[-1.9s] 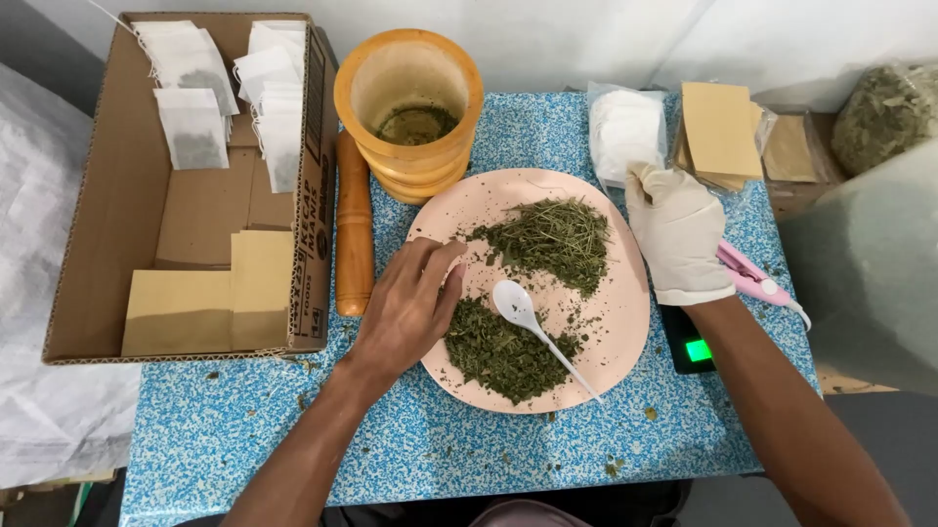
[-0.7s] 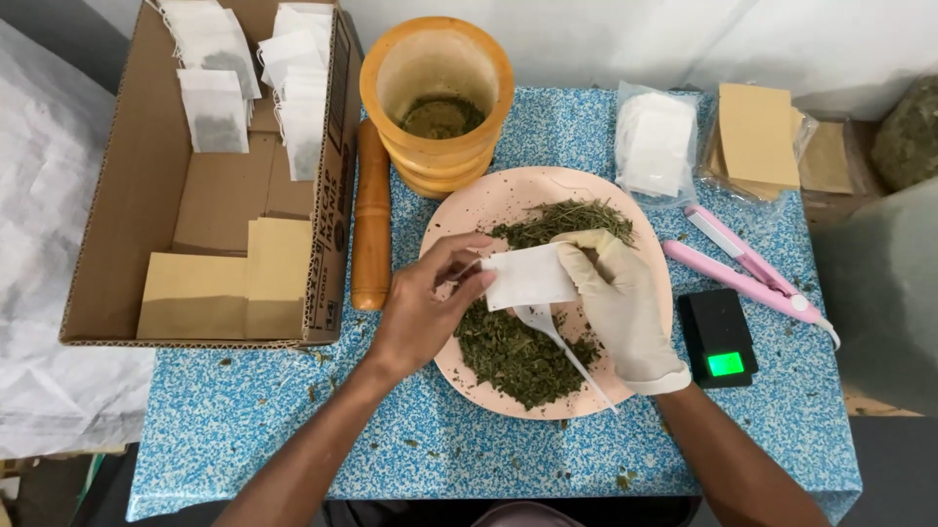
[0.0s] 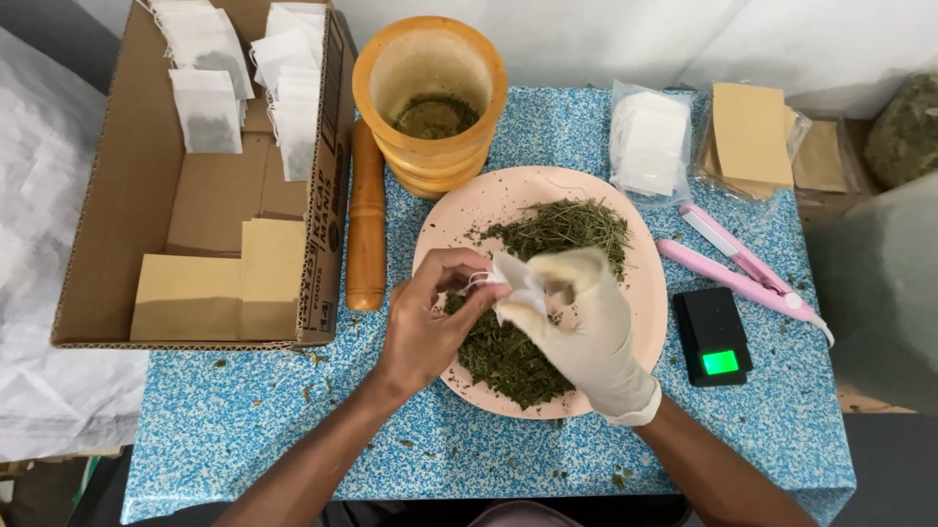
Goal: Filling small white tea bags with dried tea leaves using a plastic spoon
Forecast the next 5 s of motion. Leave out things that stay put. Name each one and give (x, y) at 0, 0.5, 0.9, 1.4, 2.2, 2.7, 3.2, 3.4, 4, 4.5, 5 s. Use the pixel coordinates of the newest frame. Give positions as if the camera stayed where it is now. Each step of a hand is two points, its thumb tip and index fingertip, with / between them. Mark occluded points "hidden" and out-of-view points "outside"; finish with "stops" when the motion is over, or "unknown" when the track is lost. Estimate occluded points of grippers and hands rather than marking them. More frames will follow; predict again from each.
white drawstring tea bag: (516, 283) (496, 252) (470, 234) (468, 245) (516, 262) (506, 243) (482, 243) (501, 248) (522, 254) stops
left hand: (500, 292)/(486, 263) (495, 283)/(490, 259) (459, 255)/(453, 231) (447, 255)/(447, 241) (535, 264)/(526, 238) (521, 275)/(528, 248) (518, 267)/(525, 243) (519, 274)/(529, 257) (516, 268)/(517, 229) (515, 267)/(514, 245) (507, 262)/(511, 244)
right hand: (496, 301)/(515, 280) (520, 290)/(509, 271) (536, 275)/(529, 251) (527, 282)/(514, 265) (522, 275)/(521, 248) (547, 267)/(541, 237) (538, 267)/(522, 263) (536, 292)/(517, 260) (542, 264)/(541, 248) (531, 258)/(540, 252) (531, 264)/(550, 249)

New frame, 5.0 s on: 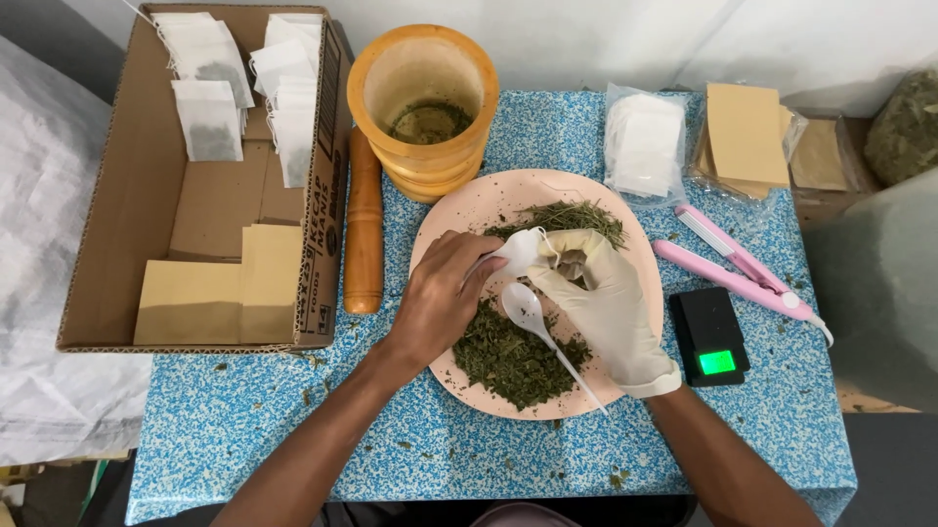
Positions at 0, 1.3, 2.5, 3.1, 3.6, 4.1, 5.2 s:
white drawstring tea bag: (513, 255) (505, 294) (483, 312) (494, 316) (492, 307) (518, 281) (507, 281)
left hand: (500, 264)/(504, 246) (510, 274)/(519, 270) (477, 243)/(483, 239) (508, 272)/(527, 255) (504, 264)/(503, 264) (491, 244)/(487, 255) (528, 295)/(534, 235)
right hand: (525, 265)/(543, 250) (513, 276)/(519, 263) (520, 298)/(521, 287) (520, 298)/(523, 289) (521, 290)/(518, 283) (552, 268)/(554, 261) (547, 282)/(525, 263)

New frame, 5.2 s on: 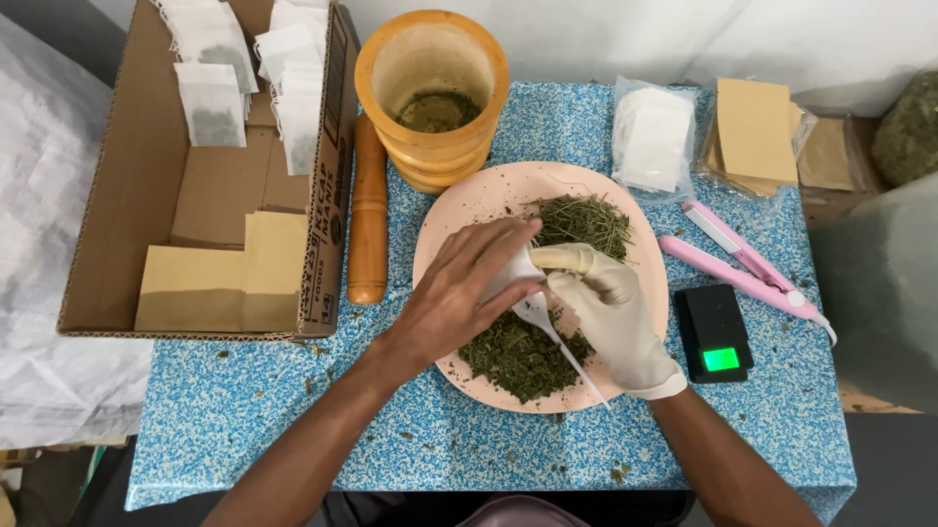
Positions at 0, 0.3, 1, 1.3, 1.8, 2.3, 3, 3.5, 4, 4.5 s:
white drawstring tea bag: (514, 274) (523, 277) (531, 292) (539, 288) (526, 287) (531, 284) (514, 262) (503, 253) (496, 249) (491, 250)
white plastic spoon: (555, 337) (555, 337) (555, 337) (555, 337) (555, 337) (555, 337) (555, 337) (557, 317) (567, 265) (590, 267)
left hand: (536, 288)/(544, 227) (513, 276)/(539, 254) (512, 289)/(556, 276) (530, 292)/(550, 259) (553, 336)/(548, 244) (544, 318)/(551, 251) (530, 291)/(525, 230) (521, 279)/(513, 222) (511, 272)/(501, 221) (506, 272)/(496, 226)
right hand: (554, 275)/(533, 256) (557, 273)/(536, 255) (523, 311)/(505, 291) (514, 298)/(516, 285) (523, 304)/(525, 285) (538, 289)/(522, 277) (566, 351)/(577, 339) (588, 335)/(588, 334) (579, 270)/(582, 261) (596, 261)/(605, 252)

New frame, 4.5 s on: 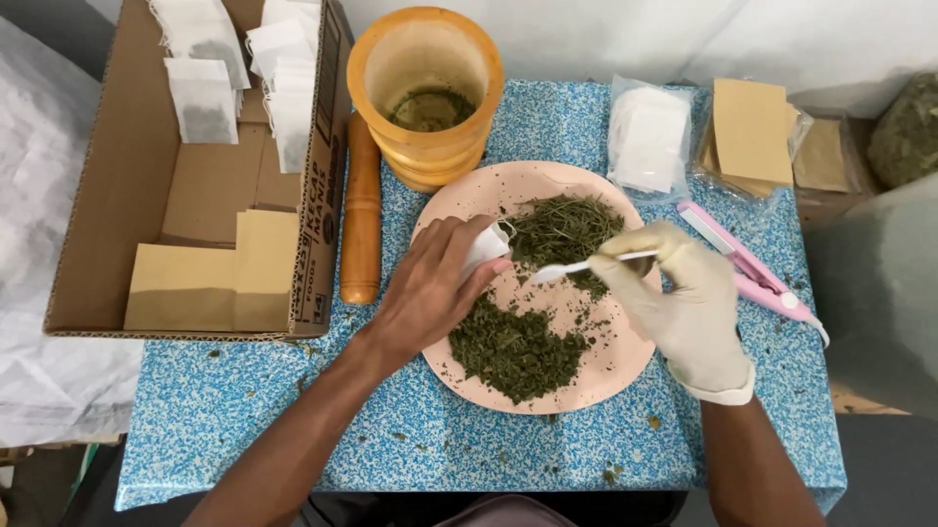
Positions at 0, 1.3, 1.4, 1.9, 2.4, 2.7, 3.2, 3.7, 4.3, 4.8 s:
white drawstring tea bag: (487, 247) (504, 267) (507, 266) (511, 281) (514, 283) (509, 280) (506, 268) (504, 261) stops
white plastic spoon: (585, 265) (563, 285) (570, 283) (620, 244) (607, 240) (604, 235) (566, 236) (571, 272) (594, 236) (562, 242)
left hand: (502, 269)/(492, 223) (514, 293)/(516, 233) (515, 295)/(517, 231) (525, 312)/(526, 242) (531, 314)/(529, 239) (530, 311)/(522, 230) (526, 297)/(513, 218) (518, 286)/(503, 214) (510, 277)/(493, 214) (516, 279)/(508, 217)
right hand: (592, 259)/(601, 250) (568, 254)/(566, 265) (579, 245)/(574, 253) (642, 209)/(640, 216) (635, 210)/(630, 217) (633, 209)/(630, 214) (593, 212)/(590, 220) (588, 275)/(587, 282) (654, 233)/(642, 230) (592, 236)/(590, 236)

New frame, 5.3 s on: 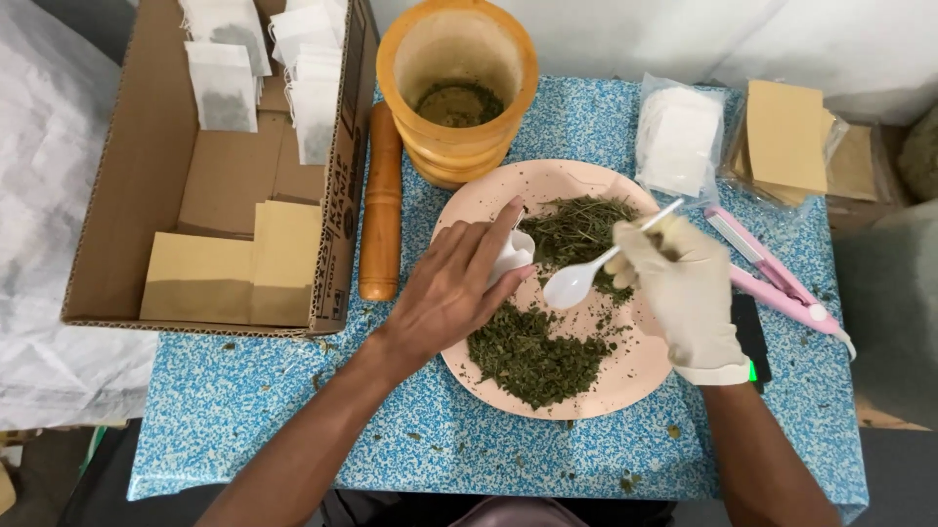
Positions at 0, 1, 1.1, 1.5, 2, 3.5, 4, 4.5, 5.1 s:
white drawstring tea bag: (511, 255) (517, 258) (522, 264) (527, 283) (532, 282) (511, 243) (516, 242) (529, 264) (534, 268)
white plastic spoon: (605, 258) (630, 250) (637, 245) (633, 237) (619, 250) (567, 270) (585, 269) (642, 235) (604, 273)
left hand: (528, 271)/(521, 203) (531, 279)/(529, 224) (536, 288)/(532, 229) (549, 312)/(545, 239) (549, 313)/(544, 237) (518, 263)/(506, 205) (520, 264)/(515, 206) (531, 291)/(536, 227) (531, 294)/(542, 224)
right hand: (625, 227)/(616, 230) (657, 212)/(647, 216) (668, 205)/(660, 206) (669, 203)/(656, 213) (632, 229)/(627, 232) (582, 241)/(574, 247) (609, 230)/(596, 242) (680, 206)/(668, 216) (609, 263)/(600, 266)

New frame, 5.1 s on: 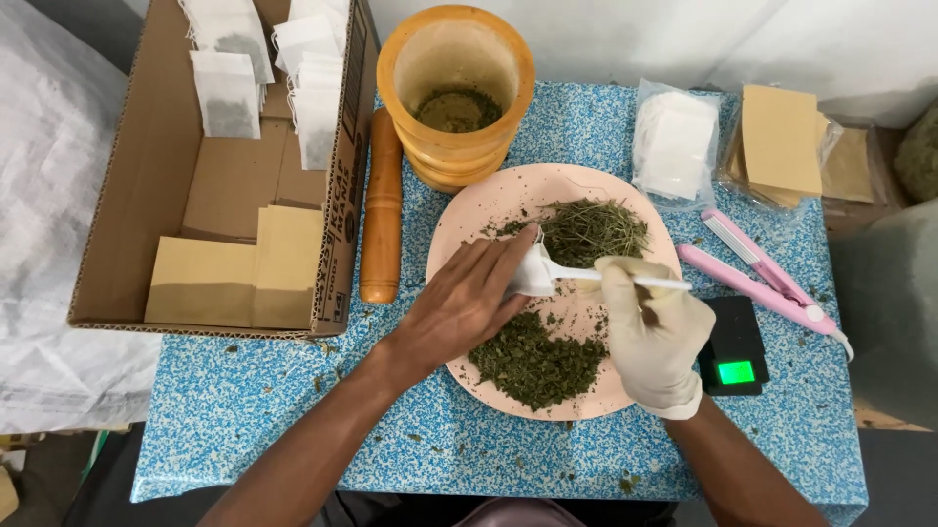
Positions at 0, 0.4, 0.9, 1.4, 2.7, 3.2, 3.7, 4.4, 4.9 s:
white drawstring tea bag: (532, 271) (528, 261) (523, 257) (524, 259) (533, 267) (519, 253) (514, 247) (518, 249) (516, 256)
white plastic spoon: (601, 275) (629, 275) (574, 260) (567, 283) (625, 242) (632, 257) (567, 266) (560, 276) (624, 256)
left hand: (530, 297)/(539, 228) (520, 285)/(525, 219) (515, 276)/(525, 210) (521, 282)/(519, 222) (532, 296)/(537, 233) (526, 277)/(520, 220) (527, 269)/(519, 210) (525, 270)/(519, 214) (523, 279)/(515, 219)
right hand: (605, 265)/(597, 269) (654, 267)/(640, 269) (594, 236)/(580, 244) (584, 247)/(570, 262) (663, 223)/(646, 231) (672, 252)/(647, 259) (591, 238)/(579, 247) (578, 244)/(565, 258) (661, 213)/(645, 224)

